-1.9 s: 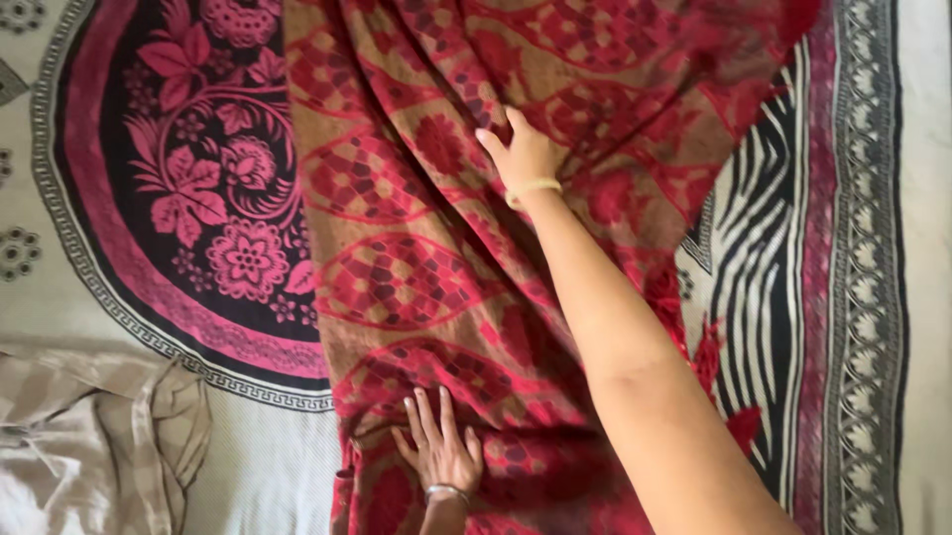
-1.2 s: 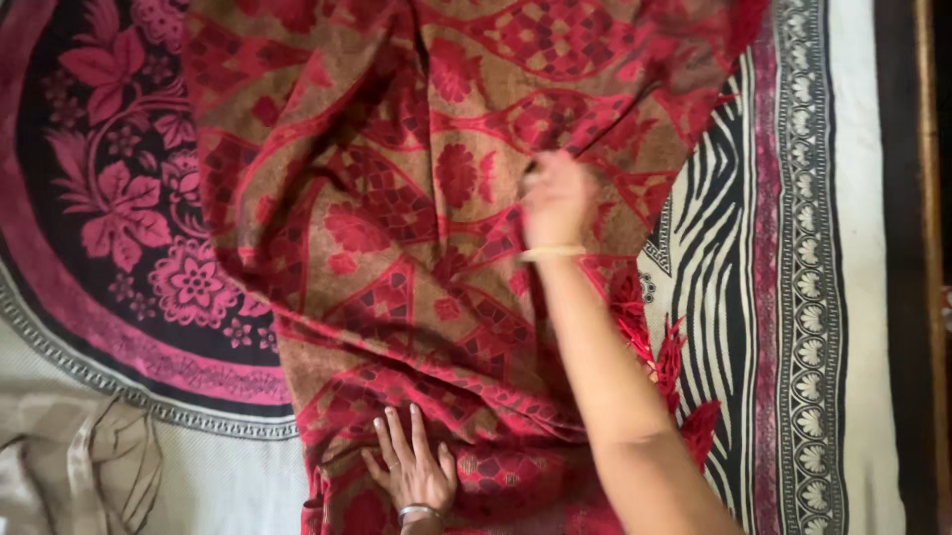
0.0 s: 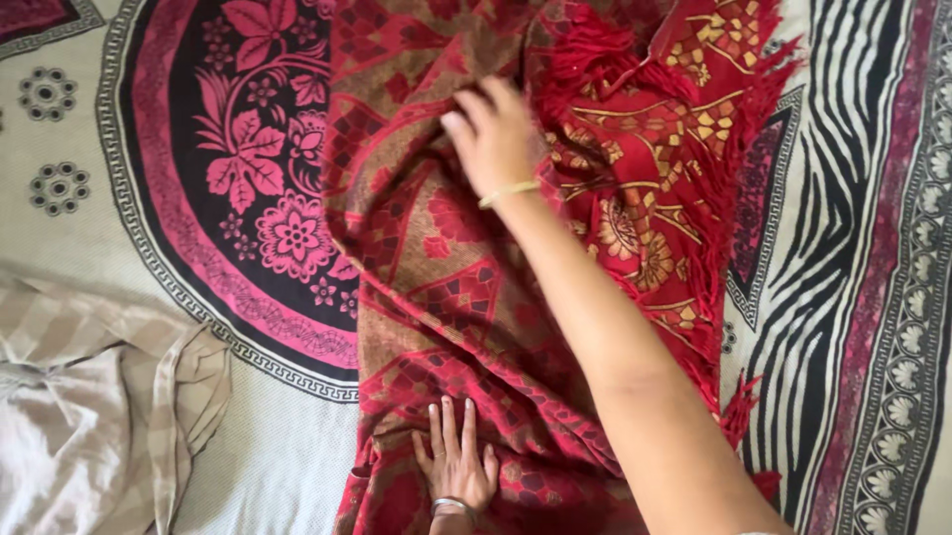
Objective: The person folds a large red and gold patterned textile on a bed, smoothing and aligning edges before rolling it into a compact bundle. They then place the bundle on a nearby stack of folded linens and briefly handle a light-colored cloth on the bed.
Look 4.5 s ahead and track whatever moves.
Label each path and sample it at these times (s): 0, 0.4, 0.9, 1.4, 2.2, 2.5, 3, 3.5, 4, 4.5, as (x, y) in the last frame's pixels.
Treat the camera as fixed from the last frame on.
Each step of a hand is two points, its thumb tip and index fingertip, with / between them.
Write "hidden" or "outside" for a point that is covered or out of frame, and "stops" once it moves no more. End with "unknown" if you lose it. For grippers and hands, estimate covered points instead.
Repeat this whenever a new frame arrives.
red and gold patterned shawl: (513, 275) (519, 250) (507, 261) (557, 276) (552, 283) (551, 311) (550, 333) (524, 369) (524, 388) (492, 416)
left hand: (489, 449)/(467, 397) (497, 446)/(471, 394) (491, 445)/(467, 396) (503, 437)/(483, 388) (508, 428)/(485, 383) (509, 435)/(485, 391) (511, 426)/(488, 384) (493, 423)/(457, 389) (462, 476)/(443, 431) outside
right hand: (449, 120)/(468, 86) (412, 62)/(441, 18) (450, 59)/(434, 65) (707, 145)/(703, 146) (703, 205)/(728, 192) (749, 231)/(754, 228) (703, 329)/(712, 324) (745, 302)/(745, 300) (664, 416)/(692, 385) outside

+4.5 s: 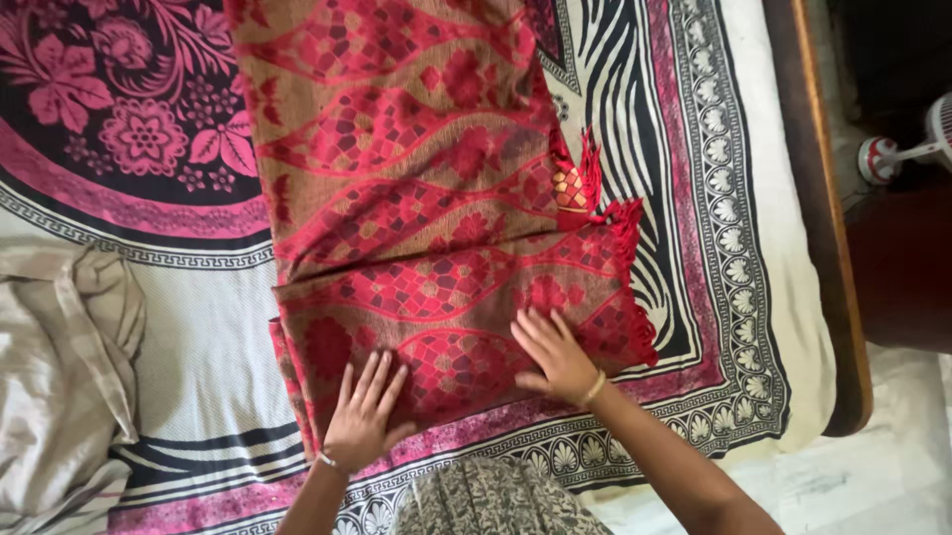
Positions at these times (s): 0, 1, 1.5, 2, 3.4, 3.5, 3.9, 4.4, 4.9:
red and gold patterned shawl: (424, 208) (384, 257) outside hidden (371, 183) (379, 175) (406, 166) (391, 133) (375, 108)
left hand: (419, 425)/(403, 362) (326, 434)/(330, 430) (294, 228)/(304, 221) unknown
right hand: (516, 381)/(514, 324) (512, 533)/(501, 493) outside unknown

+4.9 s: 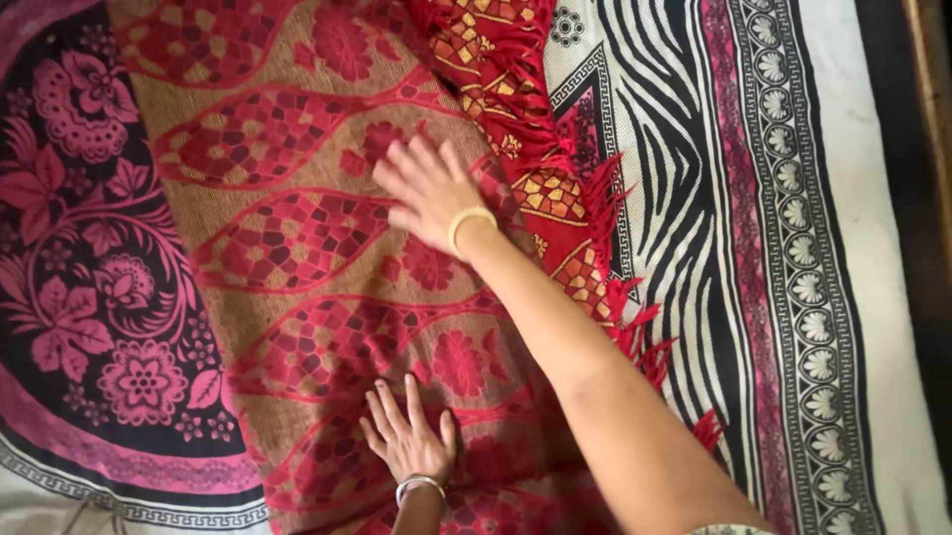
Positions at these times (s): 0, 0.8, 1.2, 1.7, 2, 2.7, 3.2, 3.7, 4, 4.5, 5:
red and gold patterned shawl: (379, 267) (369, 252) (393, 251) (398, 253) (392, 249) (395, 259) (398, 260) (392, 271) (396, 277) (430, 264) (449, 283)
left hand: (449, 410)/(408, 374) (446, 405)/(403, 374) (455, 413)/(412, 378) (459, 409)/(420, 372) (454, 407)/(416, 370) (460, 405)/(418, 369) (461, 403)/(420, 369) (454, 405)/(411, 369) (456, 409)/(418, 370) (464, 411)/(430, 368) (470, 402)/(436, 359)
right hand: (395, 217)/(383, 167) (343, 146)/(331, 141) (411, 43)/(420, 52) (442, 103)/(464, 115) (445, 129)/(459, 132) (522, 147)/(537, 165) (487, 212)/(506, 205) (561, 182)/(566, 183) (521, 200)/(527, 189) (485, 138)/(495, 87) (515, 314)/(525, 262)

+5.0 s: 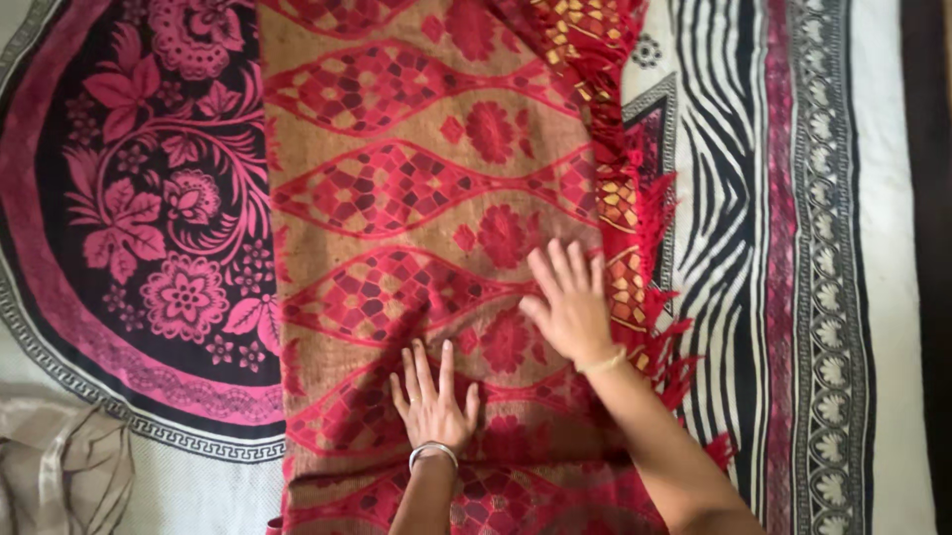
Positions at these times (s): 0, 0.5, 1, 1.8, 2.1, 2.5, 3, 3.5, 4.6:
red and gold patterned shawl: (461, 267) (476, 342) (414, 370) (367, 372) (338, 398) (305, 425) (339, 330) (375, 278) (389, 286)
left hand: (474, 384)/(445, 340) (485, 369)/(458, 327) outside outside outside outside (154, 400)/(145, 377) (379, 380)/(362, 339) (362, 477)/(344, 423)
right hand: (523, 299)/(536, 249) (550, 436)/(568, 387) outside/(520, 516) outside/(530, 526) outside (520, 522)/(512, 520) (536, 310)/(528, 301) (358, 400)/(366, 346) (455, 454)/(465, 397)

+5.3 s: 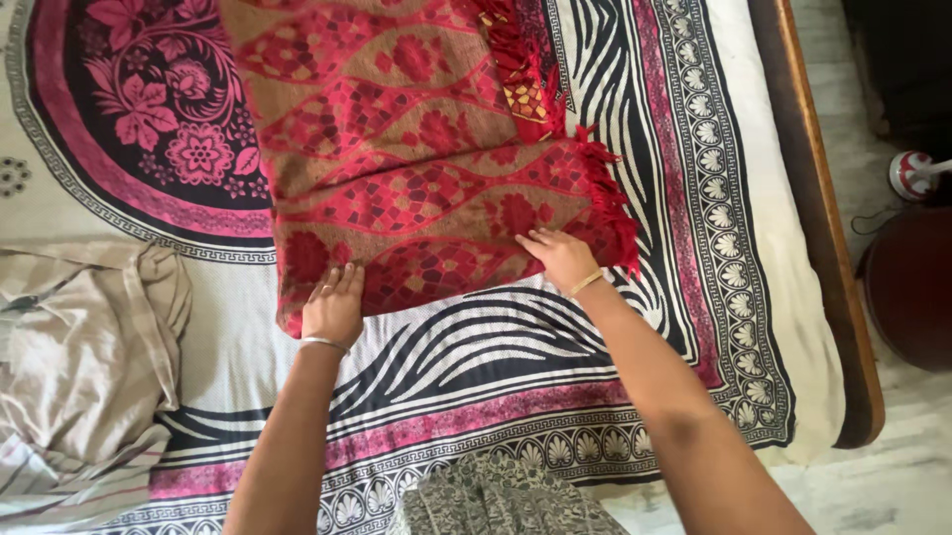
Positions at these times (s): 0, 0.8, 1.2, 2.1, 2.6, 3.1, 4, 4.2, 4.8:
red and gold patterned shawl: (424, 156) (436, 146) (444, 109) (486, 99) (479, 89) (480, 85) (457, 115) (457, 113) (470, 87)
left hand: (350, 296)/(357, 264) (312, 193)/(297, 156) (469, 217)/(441, 171) (455, 202)/(421, 161) (499, 209)/(481, 169) (450, 221)/(418, 188) (491, 195)/(442, 184) (488, 199)/(439, 187) (492, 191)/(443, 175)
right hand: (546, 258)/(521, 235) (568, 133)/(560, 124) (461, 201)/(467, 157) (624, 167)/(638, 137) (501, 202)/(507, 162) (577, 187)/(598, 158) (567, 177)/(593, 142) (569, 157)/(595, 126) (552, 68)/(549, 82)

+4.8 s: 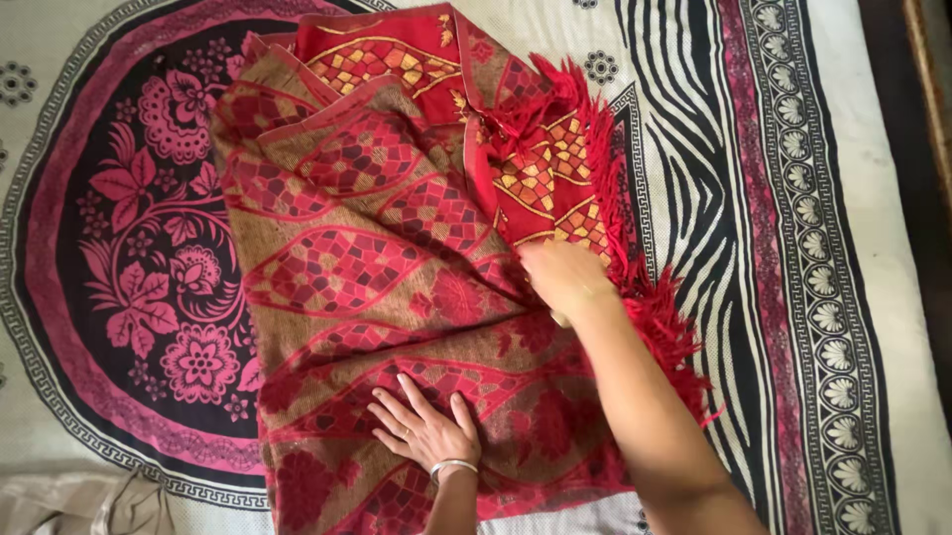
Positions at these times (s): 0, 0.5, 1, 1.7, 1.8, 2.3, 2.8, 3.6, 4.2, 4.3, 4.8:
red and gold patterned shawl: (439, 275) (435, 272) (420, 269) (443, 265) (437, 259) (430, 276) (452, 273) (442, 263) (444, 256) (448, 249) (442, 259)
right hand: (535, 262)/(535, 270) (494, 223)/(512, 220) (510, 73)/(503, 57) (347, 301)/(324, 299) (350, 374)/(319, 366) (426, 187)/(421, 148) (303, 150)/(314, 145) (422, 106)/(420, 116) (408, 189)/(405, 174) (413, 208)/(423, 181) (371, 213)/(372, 189)

